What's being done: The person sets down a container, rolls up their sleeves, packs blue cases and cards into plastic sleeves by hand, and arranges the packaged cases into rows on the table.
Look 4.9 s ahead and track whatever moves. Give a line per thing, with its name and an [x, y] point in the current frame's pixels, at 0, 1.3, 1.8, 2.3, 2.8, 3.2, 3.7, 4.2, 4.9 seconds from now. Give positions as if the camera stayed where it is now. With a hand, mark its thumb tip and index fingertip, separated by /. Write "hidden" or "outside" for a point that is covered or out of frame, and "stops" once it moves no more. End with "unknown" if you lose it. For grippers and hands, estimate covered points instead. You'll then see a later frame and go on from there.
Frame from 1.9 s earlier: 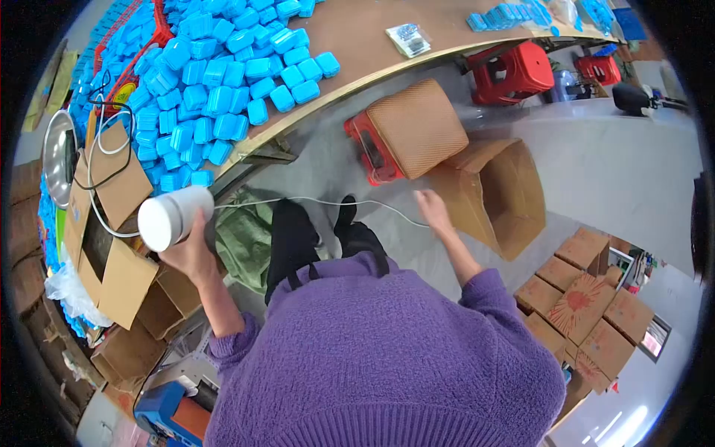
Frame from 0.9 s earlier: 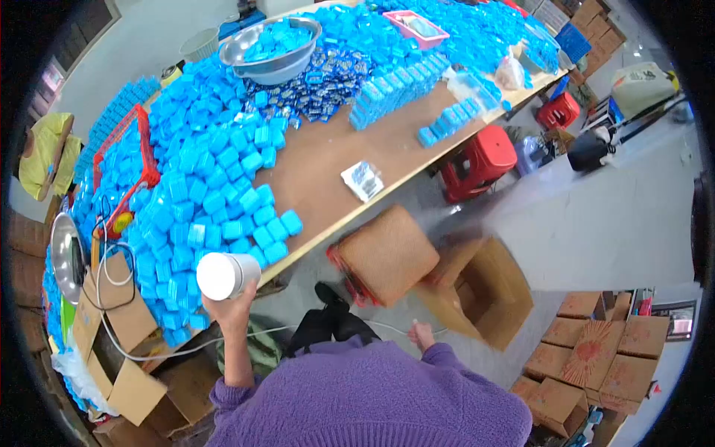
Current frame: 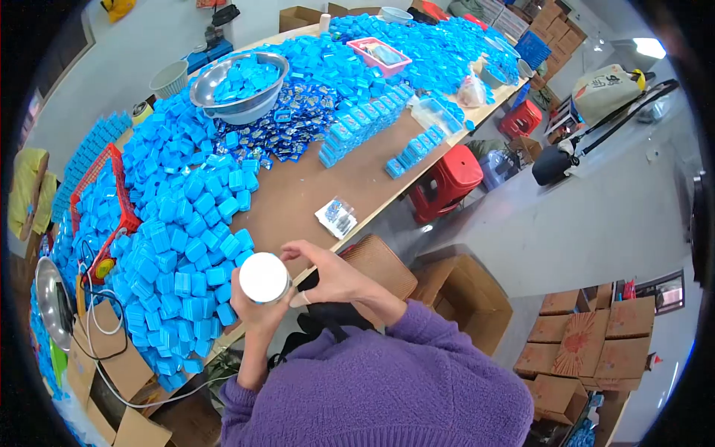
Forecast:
white lidded bottle: [265, 280] [483, 118] [454, 105] [434, 104] stops
left hand: [292, 285]/[259, 267] [341, 232]/[332, 228] [370, 207]/[364, 204] [372, 208]/[367, 204] [392, 196]/[390, 188] [497, 140]/[491, 129] [496, 205]/[496, 201] [465, 186]/[471, 191] [467, 214]/[456, 214]
right hand: [295, 298]/[287, 248] [480, 119]/[487, 110] [450, 107]/[455, 101] [431, 107]/[437, 102] [437, 99]/[445, 95] [455, 68]/[463, 68] [445, 71]/[451, 67] [443, 33]/[441, 42] [317, 186]/[314, 186]

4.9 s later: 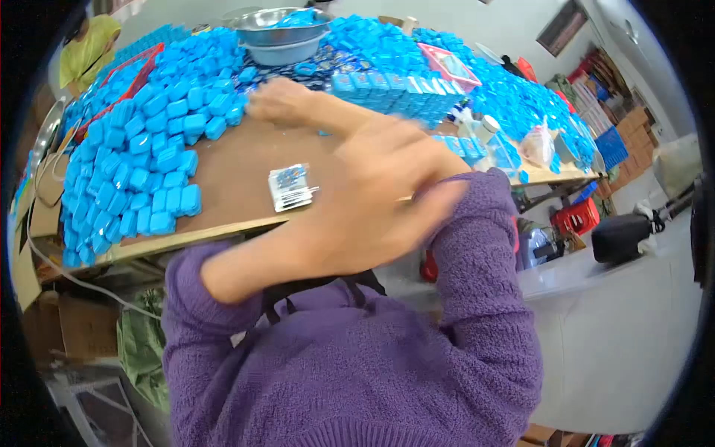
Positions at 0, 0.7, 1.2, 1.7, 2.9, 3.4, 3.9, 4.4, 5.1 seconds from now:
clear printed plastic sleeve: hidden hidden hidden [290, 174] [290, 174] [299, 169] [288, 151] [280, 153] [274, 154]
left hand: [451, 193]/[425, 185] [491, 225]/[493, 216] [476, 286]/[481, 272] [291, 218]/[277, 179] [223, 115]/[223, 112] [302, 212]/[287, 172] [286, 160]/[287, 161] [268, 166]/[275, 167] [278, 169]/[277, 173]
right hand: [266, 116]/[261, 112] [302, 138]/[300, 138] [312, 155]/[315, 153] [309, 167]/[317, 174] [305, 154]/[289, 161] [309, 168]/[313, 172] [302, 159]/[302, 162] [298, 157]/[297, 163] [286, 160]/[286, 163]

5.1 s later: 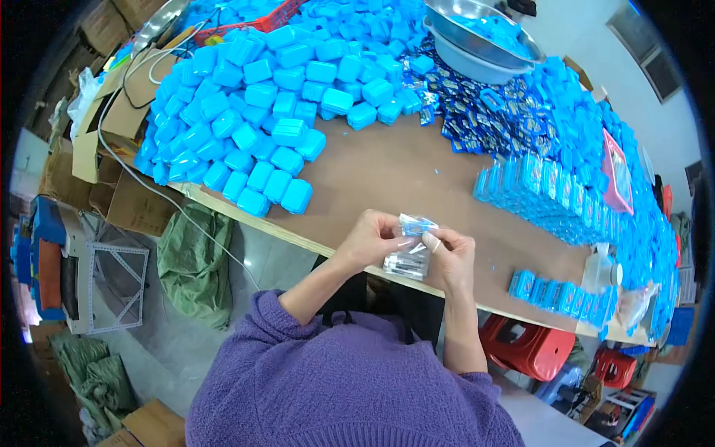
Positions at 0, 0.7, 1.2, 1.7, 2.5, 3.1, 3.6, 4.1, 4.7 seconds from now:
clear printed plastic sleeve: [417, 228] [448, 216] [435, 210] [439, 223] [434, 227] [435, 216] [431, 223] [438, 243] [475, 267]
blue plastic case: [336, 102] [335, 99] [390, 205] [401, 223] [411, 231] [421, 220] [427, 227] [437, 245] [474, 267]
left hand: [411, 244]/[407, 246] [326, 106]/[334, 93] [396, 209]/[402, 195] [393, 215]/[401, 211] [406, 245]/[405, 215] [414, 235]/[407, 206] [427, 245]/[419, 208] [434, 266]/[464, 211] [481, 291]/[513, 252]
right hand: [425, 238]/[423, 239] [464, 230]/[460, 228] [451, 222]/[447, 222] [458, 229]/[453, 230] [447, 244]/[449, 231] [467, 218]/[464, 196] [448, 232]/[436, 217] [450, 250]/[432, 247] [497, 275]/[482, 270]

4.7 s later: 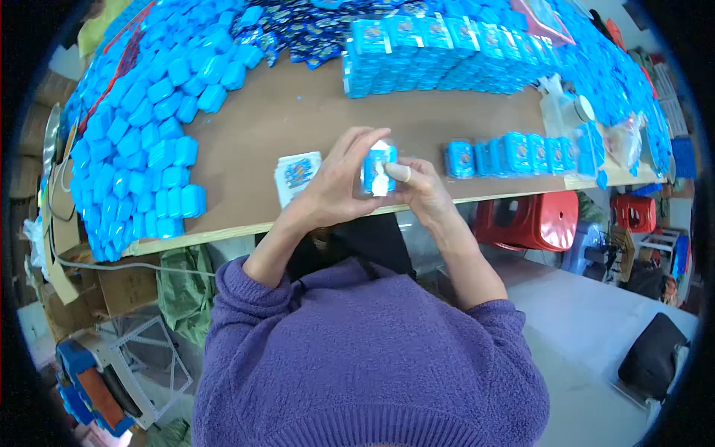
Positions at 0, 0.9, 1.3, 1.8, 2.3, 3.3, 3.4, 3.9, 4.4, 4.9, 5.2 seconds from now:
clear printed plastic sleeve: [379, 169] [469, 154] [464, 160] stops
blue plastic case: [379, 169] [469, 155] [464, 160] stops
clear printed plastic sleeve: [297, 173] [297, 173] [297, 173] [297, 173] [305, 167] [261, 173] [262, 170] [266, 170] [255, 153] [267, 141] [268, 147]
blue plastic case: [162, 154] [162, 154] [162, 154] [162, 154] [162, 154] [162, 154] [162, 154] [162, 154] [162, 151] [234, 158] [254, 163]
left hand: [376, 193]/[384, 131] [478, 174]/[481, 129] [479, 149]/[472, 148] [295, 179]/[274, 158] [286, 187]/[263, 166] [253, 186]/[254, 185] [258, 180]/[259, 182] [256, 165]/[251, 173] [157, 163]/[163, 141] [216, 170]/[221, 147] [238, 170]/[239, 158]
right hand: [390, 166]/[376, 168] [447, 230]/[435, 220] [450, 226]/[438, 219] [336, 182]/[344, 180] [324, 167]/[329, 167] [270, 160]/[264, 167] [268, 161]/[265, 167] [273, 166]/[277, 168] [279, 148]/[278, 148] [291, 139]/[291, 143] [291, 142]/[291, 146]

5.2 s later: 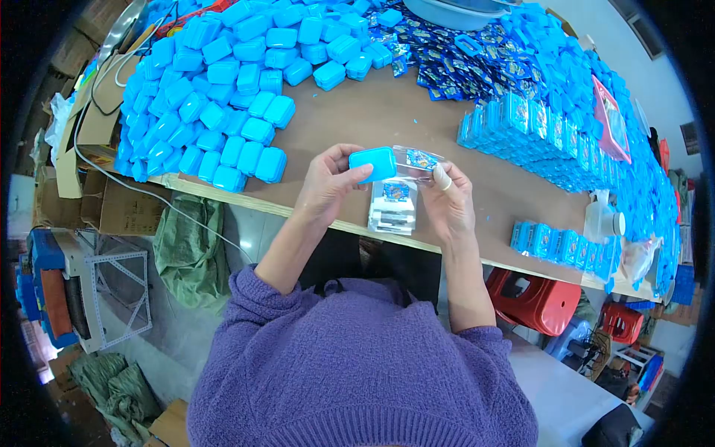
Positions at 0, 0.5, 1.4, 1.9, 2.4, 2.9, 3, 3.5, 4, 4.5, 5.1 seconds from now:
clear printed plastic sleeve: [417, 163] [411, 179] [414, 168] [424, 192] [468, 216] [500, 230] [510, 228] [552, 238] [537, 238] stops
blue plastic case: [372, 164] [387, 180] [409, 172] [421, 193] [467, 217] [498, 231] [509, 228] [551, 238] [537, 238] stops
left hand: [369, 166]/[366, 154] [374, 183]/[375, 166] [406, 195]/[397, 161] [417, 216]/[444, 155] [470, 241]/[499, 193] [502, 255]/[535, 220] [513, 250]/[541, 211] [552, 258]/[574, 222] [428, 226]/[427, 183] [394, 247]/[398, 199] unknown
right hand: [438, 171]/[434, 173] [428, 186]/[428, 190] [422, 181]/[412, 165] [433, 205]/[415, 196] [487, 223]/[469, 212] [523, 241]/[503, 233] [530, 251]/[510, 243] [491, 284]/[476, 278] [429, 211]/[439, 213] [412, 196]/[422, 200] [423, 197]/[432, 200]

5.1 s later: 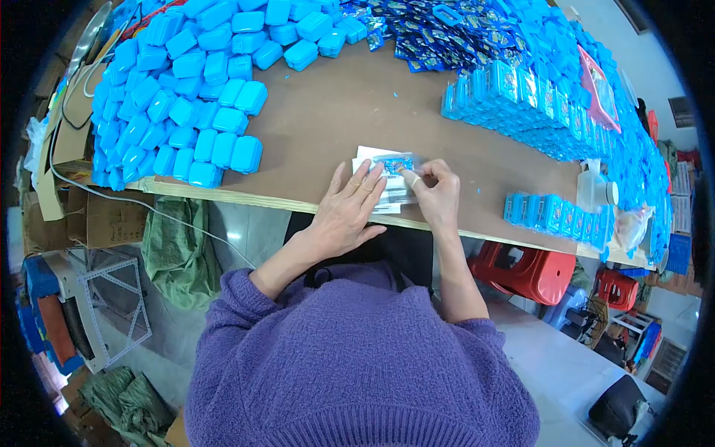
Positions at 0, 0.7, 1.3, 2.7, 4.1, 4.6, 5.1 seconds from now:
clear printed plastic sleeve: [394, 168] [403, 169] [414, 171] [400, 169] [372, 176] [394, 148] [394, 157]
blue plastic case: hidden hidden hidden hidden [185, 122] [348, 158] [354, 168]
right hand: [410, 173]/[419, 176] [415, 179]/[422, 180] [430, 172]/[432, 174] [411, 171]/[410, 176] [403, 172]/[406, 170] [414, 148]/[411, 148] [417, 158]/[417, 156]

